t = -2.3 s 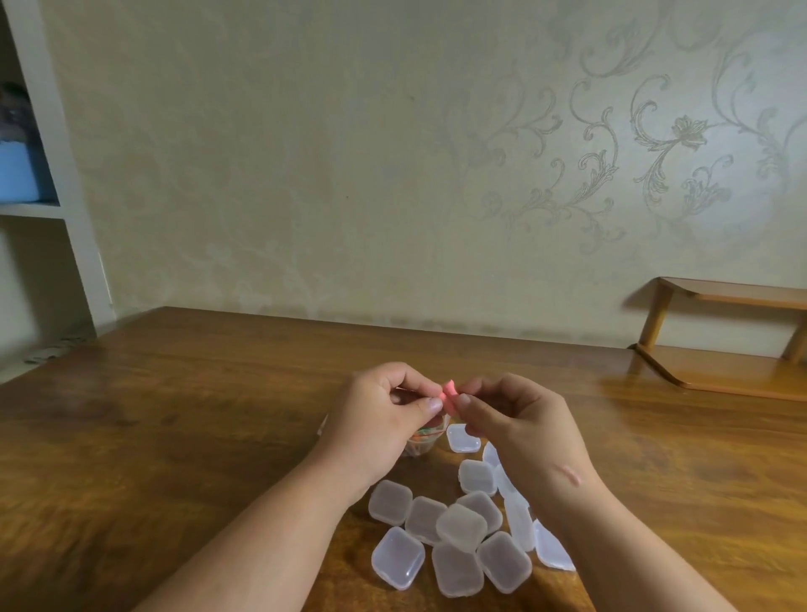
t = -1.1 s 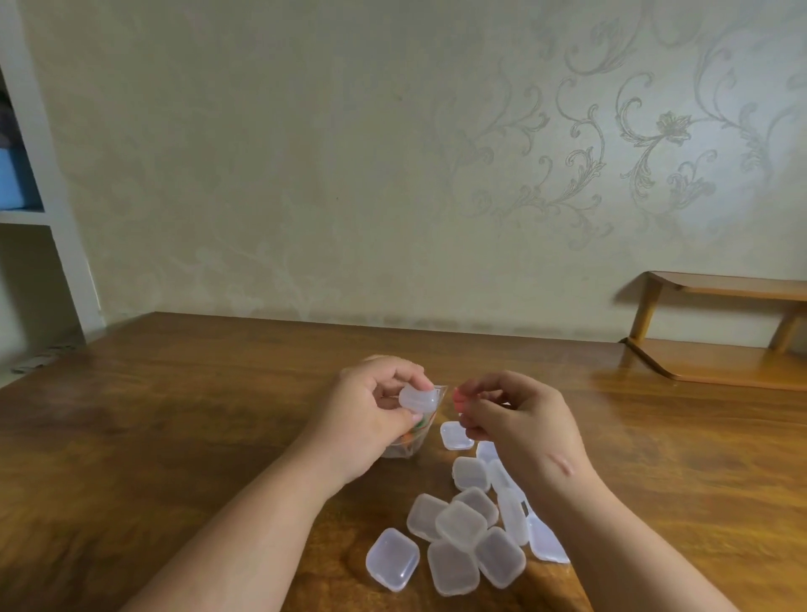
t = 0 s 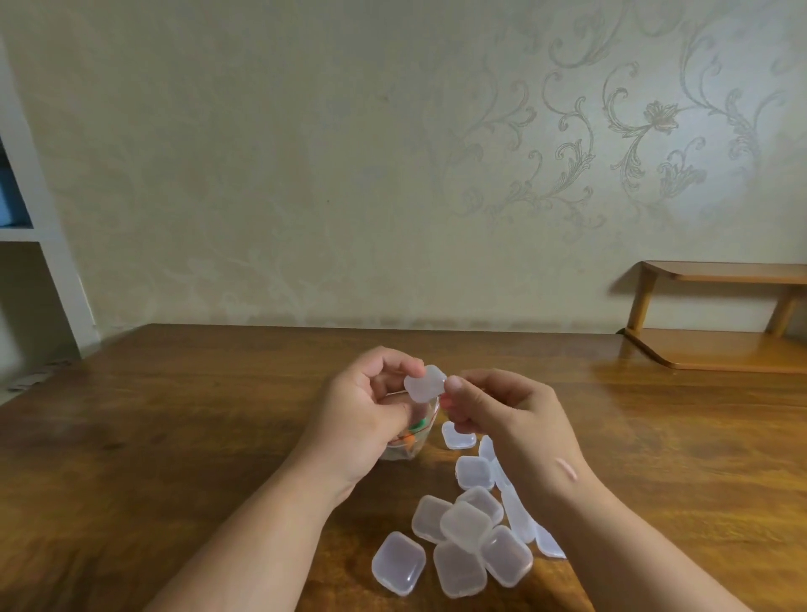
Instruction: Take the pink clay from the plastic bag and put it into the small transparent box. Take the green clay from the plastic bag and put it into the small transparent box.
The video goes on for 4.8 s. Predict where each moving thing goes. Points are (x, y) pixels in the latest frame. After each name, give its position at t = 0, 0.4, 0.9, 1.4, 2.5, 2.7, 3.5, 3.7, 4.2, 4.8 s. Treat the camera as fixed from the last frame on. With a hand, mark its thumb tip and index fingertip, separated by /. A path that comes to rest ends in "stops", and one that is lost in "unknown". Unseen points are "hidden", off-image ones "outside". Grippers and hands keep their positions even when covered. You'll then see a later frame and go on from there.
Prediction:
pink clay pieces: (449, 388) (445, 384) hidden hidden (464, 377) (458, 369) (435, 395) (450, 391) (446, 396) (493, 414)
small transparent box for pink clay: (425, 384) (430, 398) (419, 389) (429, 387) (416, 390) (414, 389) (419, 392) (437, 386) (446, 393) (496, 408)
left hand: (422, 401)/(426, 370) (443, 414)/(438, 355) (432, 405)/(421, 375) (432, 410)/(431, 378) (436, 404)/(430, 371) (437, 404)/(425, 366) (444, 410)/(432, 363) (422, 382)/(432, 351) (440, 393)/(442, 350) (395, 393)/(415, 385)
right hand: (447, 379)/(441, 381) (437, 392)/(440, 376) (433, 388)/(424, 403) (442, 388)/(435, 393) (471, 378)/(464, 366) (464, 372)/(462, 362) (439, 381)/(462, 364) (458, 379)/(461, 371) (444, 380)/(447, 376) (490, 401)/(504, 396)

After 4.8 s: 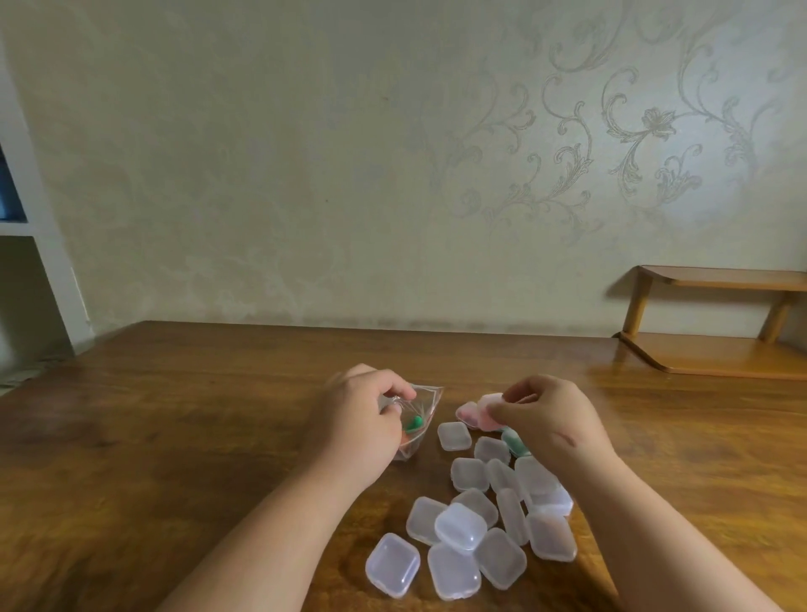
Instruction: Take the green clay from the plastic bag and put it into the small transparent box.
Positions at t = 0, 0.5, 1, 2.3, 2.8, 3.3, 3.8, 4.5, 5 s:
clear plastic bag of colored clay pieces: (406, 423) (406, 423) (397, 432) (382, 436) (380, 435) (395, 445) (395, 442) (316, 417) (316, 417)
green clay pieces: (416, 423) (416, 423) (416, 423) (410, 454) (423, 435) (431, 427) (433, 423) (447, 400) (459, 395)
left hand: (391, 394)/(411, 386) (379, 393)/(385, 363) (384, 389)/(393, 370) (353, 430)/(359, 398) (355, 419)/(365, 398) (385, 410)/(402, 401) (387, 415)/(399, 399) (355, 372)/(367, 347) (419, 387)/(429, 373)
right hand: (486, 402)/(500, 398) (470, 389)/(470, 380) (419, 429)/(394, 419) (402, 471)/(405, 441) (417, 447)/(394, 416) (407, 417)/(404, 425) (405, 415)/(411, 420) (445, 399)/(444, 394) (457, 398)/(480, 371)

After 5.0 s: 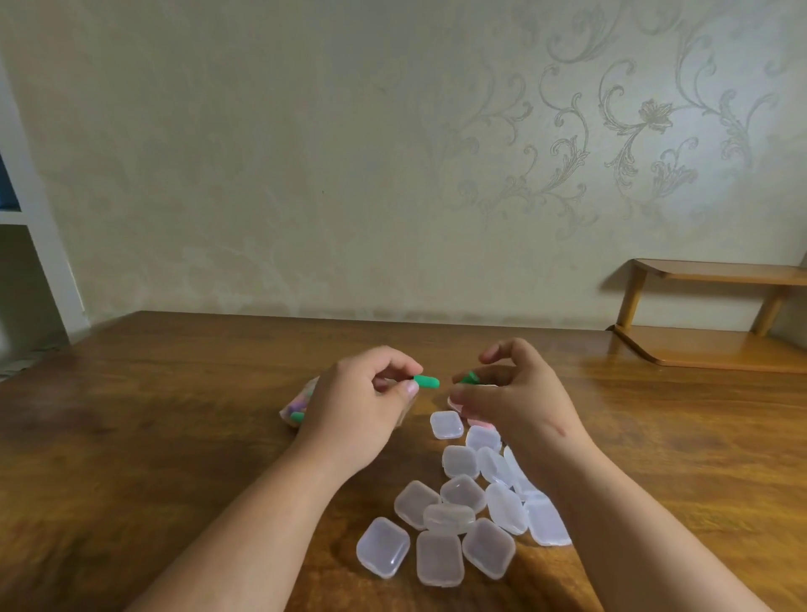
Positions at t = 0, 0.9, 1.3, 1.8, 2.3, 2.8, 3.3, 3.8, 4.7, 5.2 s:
green clay pieces: (446, 380) (473, 375) (475, 375) (443, 411) (439, 410) (433, 415) (436, 412) (440, 409) (440, 396) (425, 387)
small transparent box for green clay: (460, 462) (460, 462) (449, 439) (416, 387) (421, 385) (417, 391) (427, 386) (419, 379) (411, 397) (408, 392)
left hand: (411, 376)/(422, 362) (456, 409)/(455, 407) (448, 437)/(453, 411) (429, 393)/(429, 361) (426, 405)/(430, 361) (426, 400)/(436, 350) (432, 396)/(447, 345) (426, 397)/(417, 373) (417, 394)/(427, 376) (432, 404)/(423, 369)
right hand: (449, 387)/(472, 361) (476, 373)/(478, 363) (483, 366)/(482, 359) (429, 369)/(427, 397) (430, 381)/(428, 384) (432, 395)/(422, 392) (440, 392)/(428, 399) (435, 384)/(429, 392) (444, 387)/(436, 379) (436, 384)/(428, 372)

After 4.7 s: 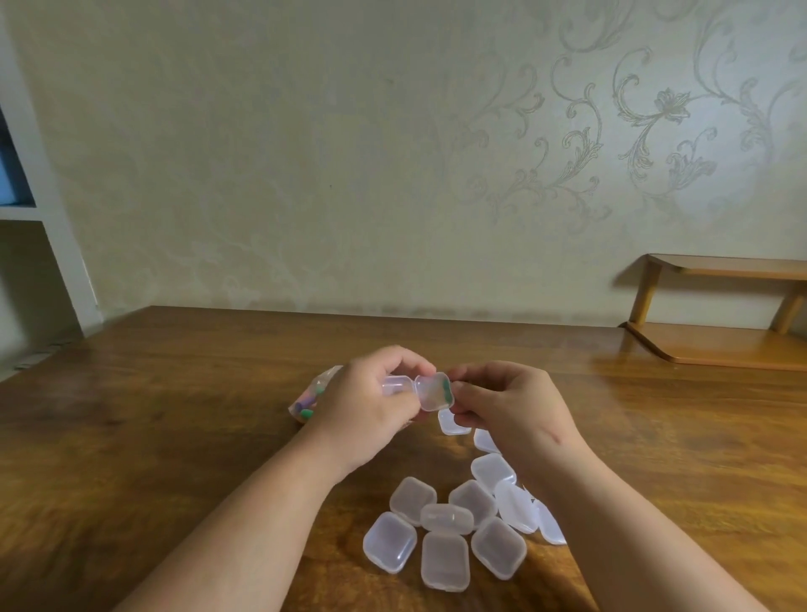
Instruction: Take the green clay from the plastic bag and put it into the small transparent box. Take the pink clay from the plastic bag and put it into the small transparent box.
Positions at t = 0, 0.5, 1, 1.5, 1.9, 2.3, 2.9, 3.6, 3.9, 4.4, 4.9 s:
clear plastic bag of colored clay pieces: (313, 396) (313, 396) (313, 396) (313, 396) (313, 396) (313, 396) (313, 396) (377, 415) (378, 420) (378, 419) (366, 413)
green clay pieces: (448, 391) (433, 382) (435, 387) (444, 382) (444, 380) (481, 371) (506, 387) (536, 405) stops
small transparent box for green clay: (419, 391) (416, 387) (416, 385) (427, 375) (444, 377) (480, 367) (506, 384) (536, 403) stops
left hand: (425, 389)/(435, 370) (440, 399)/(431, 363) (441, 398)/(420, 357) (441, 397)/(422, 347) (434, 388)/(457, 338) (405, 362)/(416, 347) (378, 368)/(385, 343) (356, 387)/(342, 393) (361, 392)/(364, 408) (360, 394)/(365, 396) (330, 377)/(332, 370)
right hand: (453, 382)/(444, 374) (444, 379)/(436, 367) (437, 372)/(436, 373) (448, 376)/(451, 366) (459, 365)/(440, 368) (486, 351)/(488, 350) (497, 349)/(499, 341) (425, 429)/(392, 406) (392, 424)/(389, 427) (392, 424)/(404, 425) (410, 404)/(407, 394)

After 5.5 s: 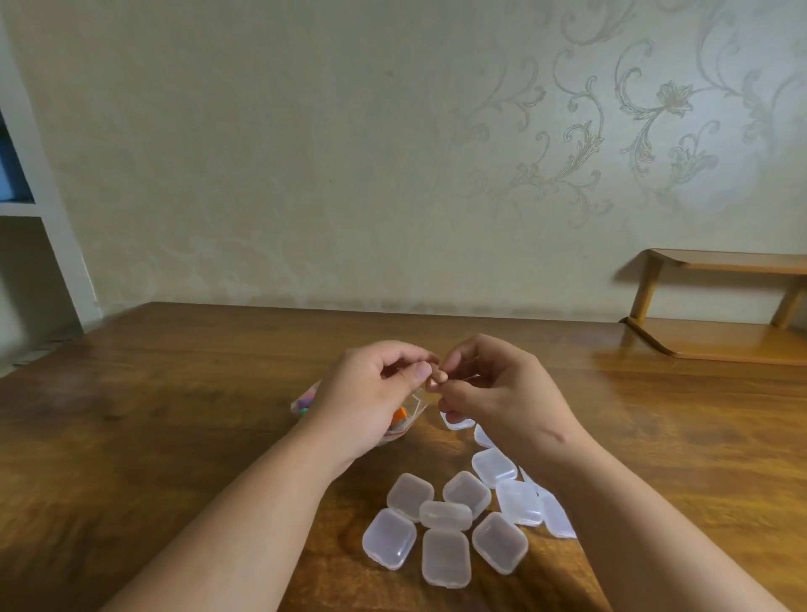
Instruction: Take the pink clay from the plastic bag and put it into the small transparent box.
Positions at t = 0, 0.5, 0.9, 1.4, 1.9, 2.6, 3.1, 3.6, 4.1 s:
pale pinkish-beige clay pieces: (436, 374) (436, 376) (450, 380) (460, 375) (458, 372) (446, 394) (444, 400) (436, 402) (440, 396)
small transparent box for pale clay: (410, 496) (410, 496) (410, 496) (425, 449) (423, 383) (421, 381) (422, 386) (413, 376) (425, 373)
left hand: (420, 359)/(438, 350) (428, 359)/(428, 365) (436, 387)/(437, 388) (431, 435)/(438, 423) (431, 398)/(429, 367) (427, 405)/(438, 342) (429, 412)/(443, 355) (423, 397)/(432, 361) (430, 389)/(432, 356)
right hand: (435, 386)/(440, 374) (427, 387)/(437, 363) (447, 369)/(453, 363) (458, 362)/(465, 361) (453, 362)/(461, 353) (439, 385)/(438, 382) (437, 390)/(433, 388) (434, 389)/(431, 390) (439, 381)/(434, 385)

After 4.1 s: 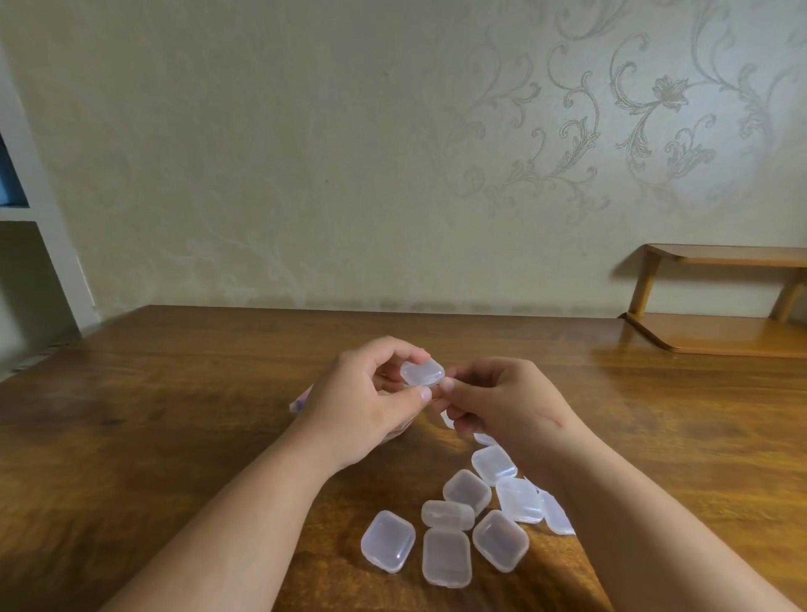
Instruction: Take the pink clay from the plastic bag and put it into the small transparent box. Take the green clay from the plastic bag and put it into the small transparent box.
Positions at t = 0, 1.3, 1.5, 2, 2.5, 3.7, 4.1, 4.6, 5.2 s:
clear plastic bag of colored clay pieces: (301, 401) (301, 401) (301, 401) (301, 401) (301, 401) (301, 401) (301, 401) (301, 401) (371, 415)
pale pinkish-beige clay pieces: (439, 395) (449, 388) (451, 387) (429, 370) (426, 375) (455, 367) (524, 371) (523, 381) (521, 393)
small transparent box for pale clay: (422, 372) (415, 382) (411, 381) (411, 377) (410, 374) (455, 366) (524, 370) (522, 379) (521, 392)
left hand: (428, 388)/(430, 355) (416, 379)/(427, 357) (422, 390)/(421, 356) (435, 389)/(425, 353) (437, 392)/(424, 354) (411, 357)/(425, 335) (378, 373)/(395, 352) (370, 364)/(377, 336) (328, 368)/(351, 351)
right hand: (437, 380)/(432, 384) (441, 386)/(436, 391) (449, 379)/(443, 376) (434, 368)/(435, 359) (430, 368)/(432, 365) (459, 352)/(462, 341) (523, 352)/(527, 345) (479, 354)/(472, 350) (415, 401)/(393, 396)

